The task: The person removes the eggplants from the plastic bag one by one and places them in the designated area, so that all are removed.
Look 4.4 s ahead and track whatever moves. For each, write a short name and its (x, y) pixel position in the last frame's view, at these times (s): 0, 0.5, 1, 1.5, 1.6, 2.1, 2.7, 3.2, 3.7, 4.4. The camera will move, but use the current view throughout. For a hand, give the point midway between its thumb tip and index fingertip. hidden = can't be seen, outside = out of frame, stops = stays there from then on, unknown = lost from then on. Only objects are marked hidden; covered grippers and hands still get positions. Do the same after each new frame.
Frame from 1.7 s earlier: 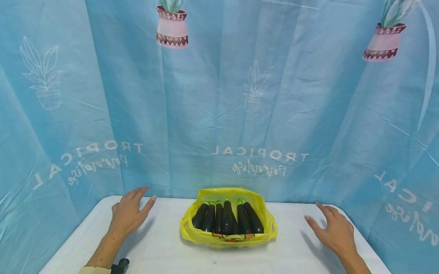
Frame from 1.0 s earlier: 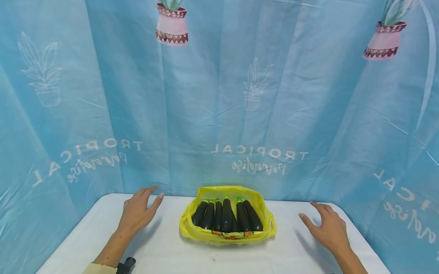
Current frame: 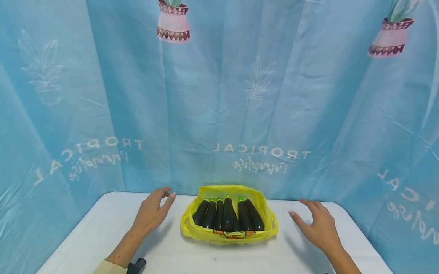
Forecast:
left hand: (169, 191) (184, 189) (193, 191) (192, 192) (192, 193) (193, 197) stops
right hand: (289, 205) (278, 200) (268, 198) (255, 197) (252, 197) (242, 199) (232, 201) (226, 202) (225, 205) (226, 210)

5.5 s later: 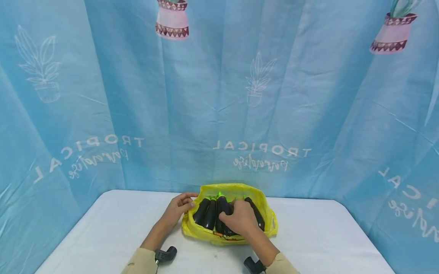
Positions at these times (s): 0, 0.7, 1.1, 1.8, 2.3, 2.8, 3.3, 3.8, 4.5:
dark purple eggplant: (224, 212) (229, 209) (232, 207) (244, 206) (255, 202) (271, 199) (280, 199) (284, 205) (286, 211)
right hand: (220, 215) (224, 206) (228, 203) (238, 200) (250, 195) (265, 193) (274, 193) (278, 199) (279, 207)

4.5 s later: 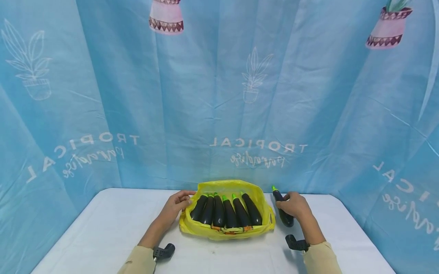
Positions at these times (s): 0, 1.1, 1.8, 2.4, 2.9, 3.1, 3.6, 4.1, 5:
right hand: (276, 203) (275, 208) (273, 209) (273, 207) (273, 196) (269, 193) (259, 192) (248, 196) (243, 203)

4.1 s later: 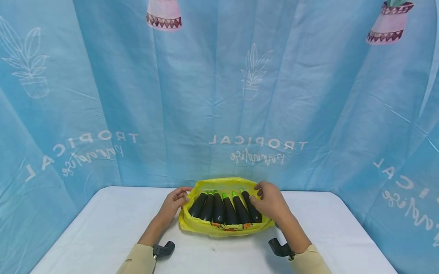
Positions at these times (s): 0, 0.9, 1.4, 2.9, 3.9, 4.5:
dark purple eggplant: (252, 207) (248, 201) (247, 201) (246, 202) (255, 198) (263, 196)
right hand: (247, 193) (243, 201) (244, 204) (242, 205) (251, 197) (260, 195)

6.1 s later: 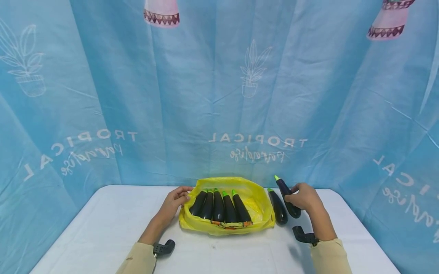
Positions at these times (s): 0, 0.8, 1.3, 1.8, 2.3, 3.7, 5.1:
dark purple eggplant: (288, 198) (289, 203) (288, 204) (287, 205) stops
right hand: (284, 195) (286, 202) (285, 204) (284, 204) (285, 199) (268, 188) (241, 201)

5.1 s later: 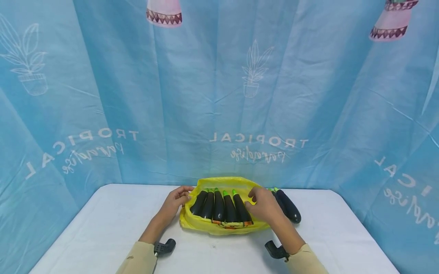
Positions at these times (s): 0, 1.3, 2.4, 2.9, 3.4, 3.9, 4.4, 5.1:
dark purple eggplant: (241, 208) (241, 208) (245, 202) (252, 197) (261, 193) (269, 190) (277, 190) (291, 192)
right hand: (242, 200) (237, 209) (240, 202) (247, 196) (257, 192) (266, 191) (274, 190) (289, 192)

